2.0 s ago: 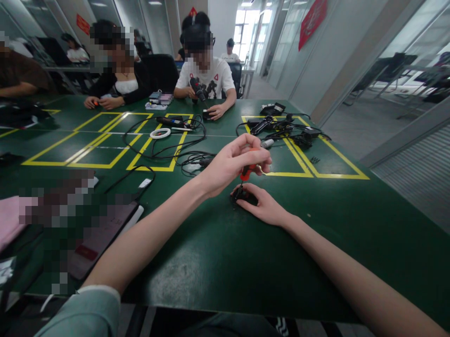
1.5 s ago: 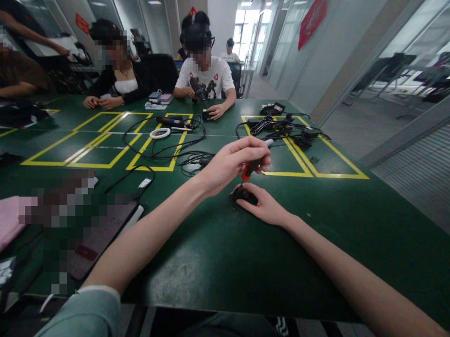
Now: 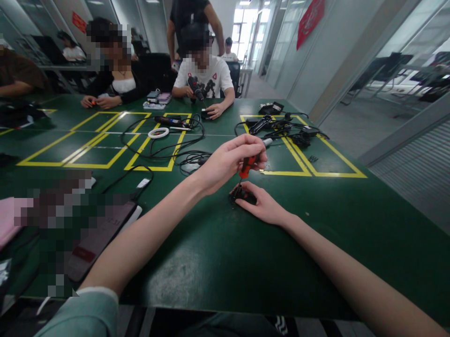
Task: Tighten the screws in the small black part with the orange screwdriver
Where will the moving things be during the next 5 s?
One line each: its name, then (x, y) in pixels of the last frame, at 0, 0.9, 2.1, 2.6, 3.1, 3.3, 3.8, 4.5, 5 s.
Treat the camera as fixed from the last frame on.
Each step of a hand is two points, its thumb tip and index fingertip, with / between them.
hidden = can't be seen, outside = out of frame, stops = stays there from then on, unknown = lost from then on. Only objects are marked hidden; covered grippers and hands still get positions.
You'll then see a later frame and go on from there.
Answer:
left hand: (268, 147)/(261, 150) (270, 149)/(257, 148) (255, 137)/(261, 151) (254, 135)/(263, 150) (261, 143)/(257, 145) (254, 136)/(261, 153) (258, 135)/(259, 149) (254, 137)/(260, 146) (259, 145)/(251, 146)

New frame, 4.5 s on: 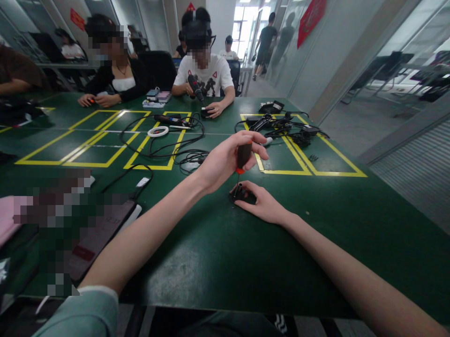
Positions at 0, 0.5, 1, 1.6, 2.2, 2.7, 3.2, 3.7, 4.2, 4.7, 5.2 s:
left hand: (255, 135)/(261, 144) (260, 144)/(251, 144) (269, 148)/(260, 150) (248, 158)/(251, 152) (259, 167)/(254, 157) (254, 163)/(268, 139) (261, 152)/(269, 156) (266, 131)/(264, 157) (267, 144)/(259, 154) (262, 133)/(261, 156) (252, 128)/(264, 149)

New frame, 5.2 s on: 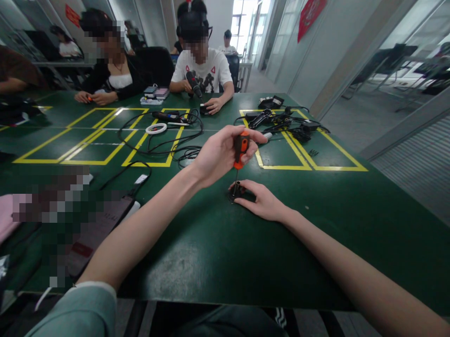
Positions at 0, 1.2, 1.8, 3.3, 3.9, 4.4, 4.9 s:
orange and black screwdriver: (240, 157) (240, 159) (241, 160) (244, 162) (244, 160) (243, 159) (246, 168)
left hand: (250, 121)/(262, 142) (263, 137)/(247, 142) (267, 139)/(250, 144) (272, 138)/(258, 146) (257, 128)/(261, 146) (256, 125)/(265, 147) (283, 150)/(256, 148)

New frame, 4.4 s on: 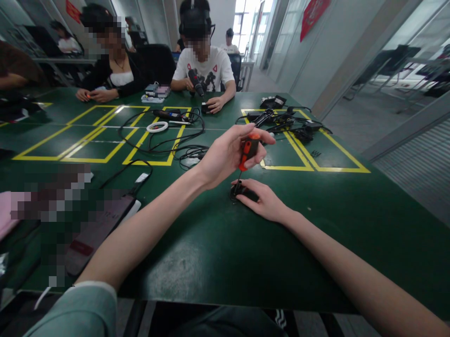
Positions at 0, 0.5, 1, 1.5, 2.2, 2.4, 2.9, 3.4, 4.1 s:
orange and black screwdriver: (246, 158) (250, 168) (246, 152) (248, 165) (249, 162) (251, 165) (251, 160) (240, 158) (250, 165)
left hand: (261, 124)/(269, 147) (288, 150)/(260, 148) (263, 144)/(251, 147) (253, 160)/(267, 153) (268, 162)/(274, 145) (258, 160)/(291, 136) (264, 160)/(277, 149) (264, 160)/(245, 158) (260, 158)/(275, 161)

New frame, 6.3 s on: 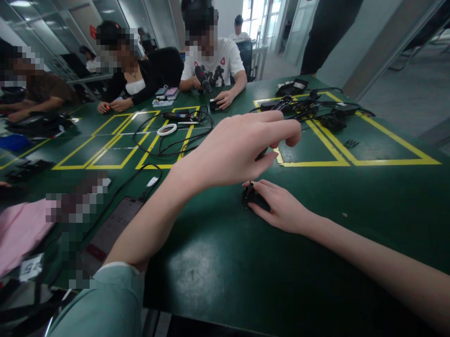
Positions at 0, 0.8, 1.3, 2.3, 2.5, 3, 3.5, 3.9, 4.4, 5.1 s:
orange and black screwdriver: (261, 155) (260, 158) (258, 162) (258, 170) (264, 171) (266, 169) (267, 168) (263, 167) (257, 165) (261, 174)
left hand: (268, 151)/(288, 155) (265, 154)/(286, 156) (266, 156)/(283, 157) (266, 160)/(279, 165) (277, 163)/(284, 168) (280, 169)/(261, 161) (287, 159)/(265, 169) (282, 149)/(283, 153) (267, 162)/(333, 165) (272, 170)/(334, 169)

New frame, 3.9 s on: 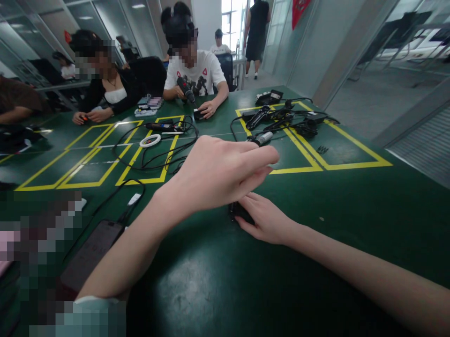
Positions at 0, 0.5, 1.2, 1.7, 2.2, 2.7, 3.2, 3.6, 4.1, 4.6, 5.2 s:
left hand: (260, 166)/(263, 168) (246, 180)/(305, 182) (253, 187)/(307, 184) (284, 199)/(279, 181) (254, 175)/(310, 171) (284, 182)/(259, 178) (256, 177)/(287, 176) (276, 185)/(253, 179) (255, 177)/(283, 177) (271, 186)/(256, 177) (256, 178)/(269, 180)

